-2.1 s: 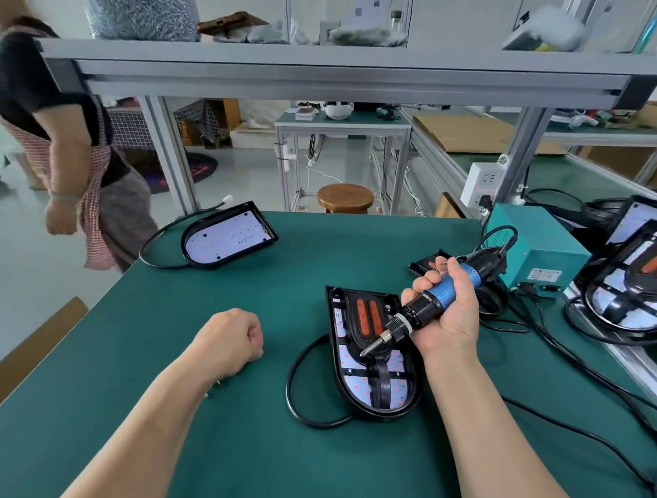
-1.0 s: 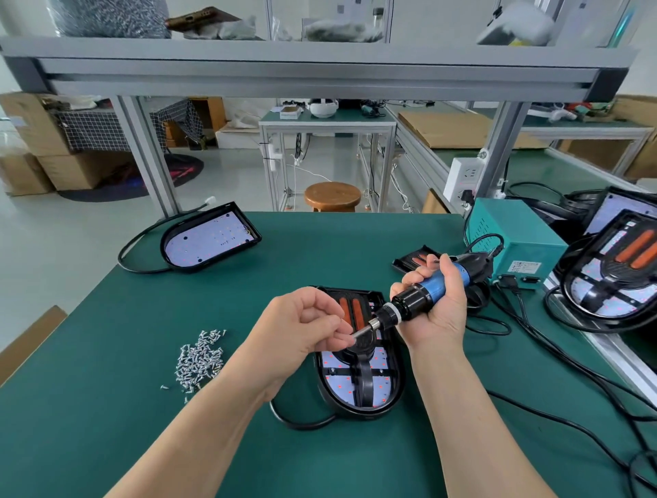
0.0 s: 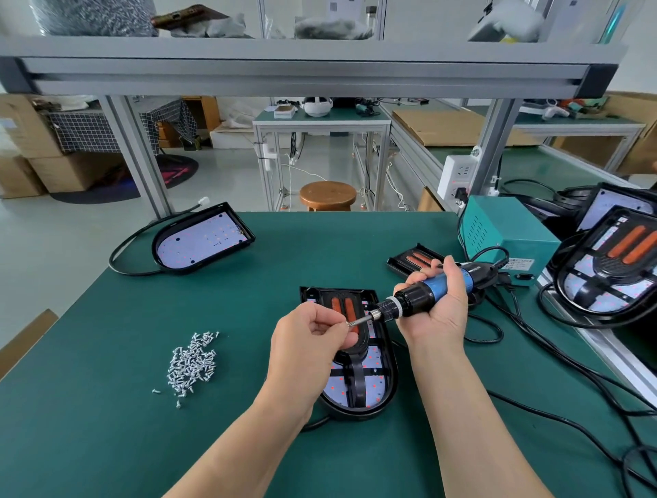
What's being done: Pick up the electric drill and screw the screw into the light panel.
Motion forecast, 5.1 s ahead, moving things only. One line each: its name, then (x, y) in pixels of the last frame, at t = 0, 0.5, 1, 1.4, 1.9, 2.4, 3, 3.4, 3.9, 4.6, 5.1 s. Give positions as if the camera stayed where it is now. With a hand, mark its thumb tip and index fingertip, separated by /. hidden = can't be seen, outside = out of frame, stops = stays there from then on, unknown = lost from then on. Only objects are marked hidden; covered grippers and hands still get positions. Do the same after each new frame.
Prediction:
blue and black electric screwdriver: (432, 291) (432, 290) (429, 292) (428, 293) (428, 292) (417, 248) (364, 200) (359, 202) (343, 202) (331, 207) (372, 179)
small silver screw: (347, 325) (348, 325) (349, 325) (344, 327) (343, 332) (335, 304) (314, 299) (313, 302) (310, 302) (307, 302) hidden
left hand: (340, 328)/(342, 323) (340, 330)/(342, 325) (339, 329)/(359, 320) (342, 323)/(356, 301) (324, 311)/(302, 299) (330, 323)/(321, 298) (326, 320)/(330, 304) (327, 317)/(330, 302) (328, 317)/(326, 299) (328, 318)/(327, 311) (331, 321)/(334, 304)
right hand: (441, 253)/(435, 263) (441, 254)/(435, 263) (432, 255)/(432, 266) (431, 258)/(430, 267) (430, 256)/(428, 265) (416, 209)/(421, 220) (342, 179)/(355, 187) (335, 184)/(346, 188) (315, 193)/(328, 193) (300, 205)/(312, 204) (341, 159)/(351, 157)

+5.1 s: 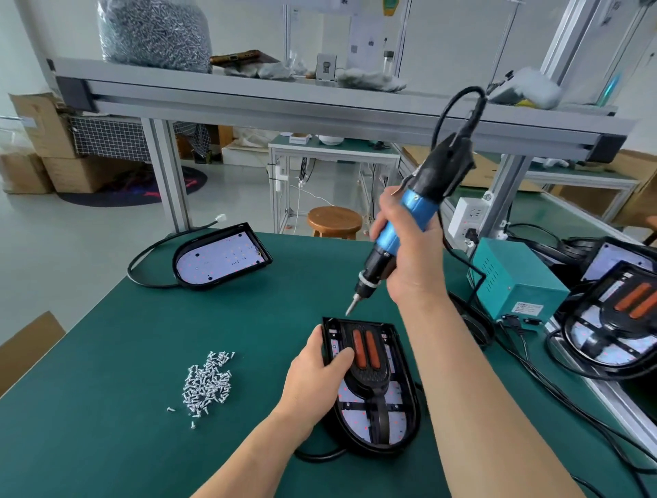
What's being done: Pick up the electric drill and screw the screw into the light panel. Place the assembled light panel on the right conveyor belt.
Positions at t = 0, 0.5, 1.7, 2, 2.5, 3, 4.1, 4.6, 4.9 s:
blue and black electric screwdriver: (406, 221) (456, 304) (417, 336) (421, 332) (413, 320) (428, 340) stops
assembled light panel with orange-striped cover: (371, 382) (371, 384) (374, 383) (374, 383) (362, 379) (353, 376) (362, 344) (351, 344) (354, 343)
left hand: (349, 351)/(352, 334) (351, 350)/(353, 330) (352, 349)/(357, 326) (353, 349)/(358, 328) (340, 342)/(312, 363) (312, 346)/(300, 360) (296, 350)/(310, 349) (313, 326)/(325, 319) (288, 289)/(327, 304)
right hand: (378, 200)/(386, 198) (442, 260)/(437, 277) (408, 341)/(425, 330) (404, 335)/(430, 318) (402, 329)/(404, 340) (369, 306)/(354, 349) (366, 325)/(365, 313) (357, 325)/(341, 321) (356, 326)/(335, 328)

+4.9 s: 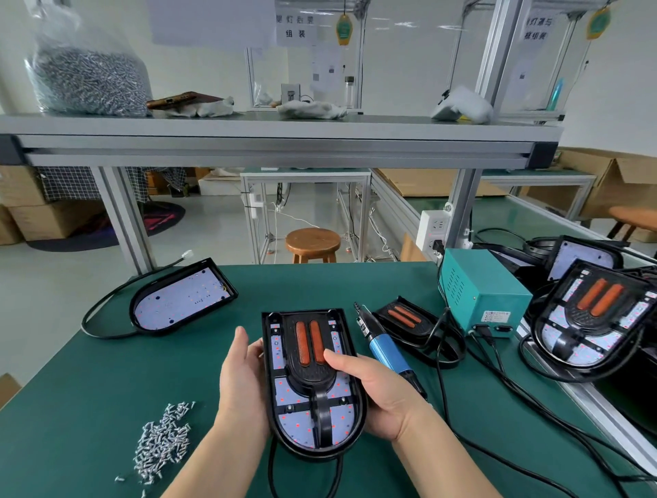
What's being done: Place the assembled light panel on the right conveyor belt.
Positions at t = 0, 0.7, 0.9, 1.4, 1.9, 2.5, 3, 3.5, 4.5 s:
assembled light panel with orange-striped cover: (313, 379) (342, 345) (360, 332) (452, 298) outside outside outside outside (655, 363)
left hand: (246, 326)/(290, 337) (296, 364)/(310, 359) (306, 393)/(317, 379) (303, 390)/(315, 385) (306, 394)/(318, 389) stops
right hand: (317, 358)/(297, 362) (344, 338)/(332, 328) (365, 326)/(355, 314) (452, 297)/(449, 277) (643, 327)/outside (647, 357)/outside outside outside (442, 338)/(442, 328)

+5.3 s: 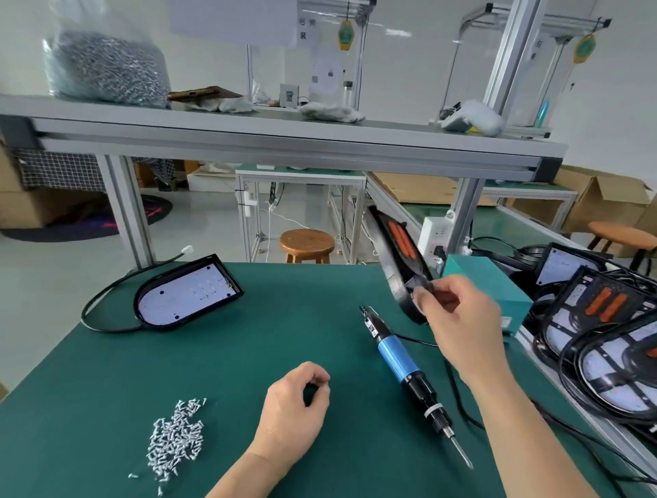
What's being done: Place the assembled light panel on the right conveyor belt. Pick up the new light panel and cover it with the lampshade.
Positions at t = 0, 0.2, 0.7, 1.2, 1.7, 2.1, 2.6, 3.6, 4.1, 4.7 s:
white light panel in black housing with cable: (187, 294) (187, 294) (187, 294) (187, 294) (189, 293) (235, 288) (325, 329) (325, 371) (340, 418) (340, 418)
black lampshade with two orange strips: (402, 261) (326, 317) (325, 341) (322, 339) (323, 338) (340, 306) (359, 300) (337, 356) (343, 408) (348, 406)
left hand: (322, 386)/(329, 384) (322, 386)/(331, 384) (317, 382)/(322, 387) (199, 311)/(166, 292) (172, 326)/(152, 319) (223, 317)/(221, 311) (331, 374)/(333, 363) (299, 366)/(306, 359) (256, 376)/(250, 381) (285, 355)/(299, 340)
right hand: (414, 289)/(420, 296) (344, 336)/(354, 346) (337, 357)/(347, 359) (335, 357)/(344, 357) (335, 357)/(345, 357) (348, 338)/(355, 340) (358, 329)/(365, 332) (330, 380)/(338, 362) (342, 443)/(340, 416) (352, 467)/(352, 440)

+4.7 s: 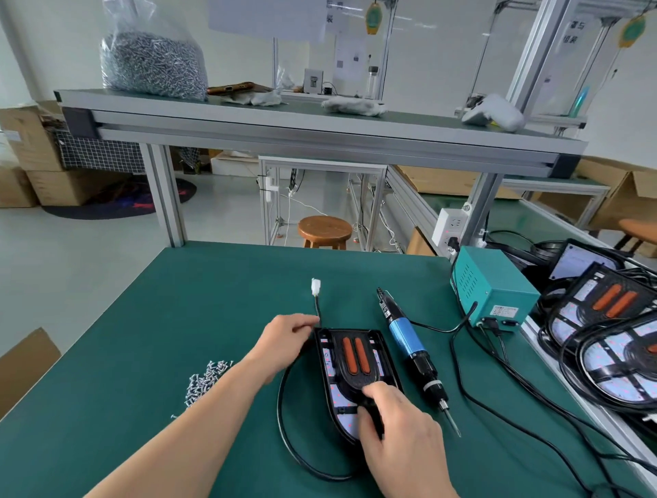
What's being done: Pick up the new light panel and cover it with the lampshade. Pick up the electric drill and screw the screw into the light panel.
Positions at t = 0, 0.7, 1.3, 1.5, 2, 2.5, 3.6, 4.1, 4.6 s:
blue and black electric screwdriver: (411, 344) (411, 344) (409, 341) (410, 337) (437, 346) (431, 348) (445, 354) stops
small silver screw: hidden hidden hidden hidden hidden hidden (349, 382) (384, 405) (384, 406)
left hand: (304, 329)/(318, 318) (296, 336)/(306, 339) (326, 378)/(331, 345) (329, 374)/(331, 346) (331, 364)/(328, 338) (237, 354)/(230, 353) (338, 385)/(348, 383) (368, 403)/(385, 391) (367, 403)/(386, 394)
right hand: (361, 426)/(362, 403) (352, 399)/(352, 384) (392, 340)/(423, 330) (393, 339)/(420, 333) (440, 308)/(414, 316) (432, 312)/(413, 321) (453, 317)/(437, 324) stops

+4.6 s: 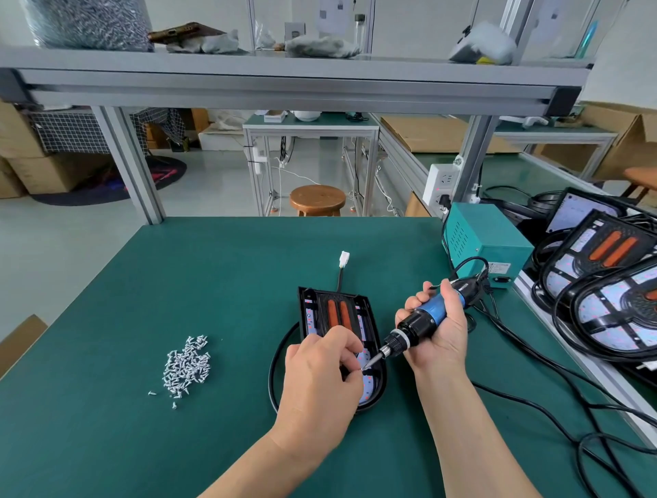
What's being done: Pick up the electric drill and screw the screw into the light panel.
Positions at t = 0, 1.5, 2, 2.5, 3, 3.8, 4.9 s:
blue and black electric screwdriver: (429, 315) (427, 313) (422, 316) (424, 304) (411, 238) (413, 209) (396, 217)
white light panel in black housing with cable: (347, 337) (347, 337) (336, 350) stops
black lampshade with two orange strips: (340, 322) (340, 322) (333, 337) (331, 336) (328, 334) stops
small silver screw: (363, 370) (358, 374) (361, 378) (365, 367) (352, 316) (352, 299) (352, 303)
left hand: (346, 368)/(364, 357) (330, 307)/(308, 305) (319, 326)/(298, 279) (323, 331)/(323, 308) (312, 328)/(322, 311) stops
right hand: (437, 278)/(426, 286) (430, 279)/(421, 288) (424, 280)/(415, 289) (428, 266)/(416, 275) (406, 202)/(403, 211) (404, 181)/(411, 195) (378, 198)/(388, 206)

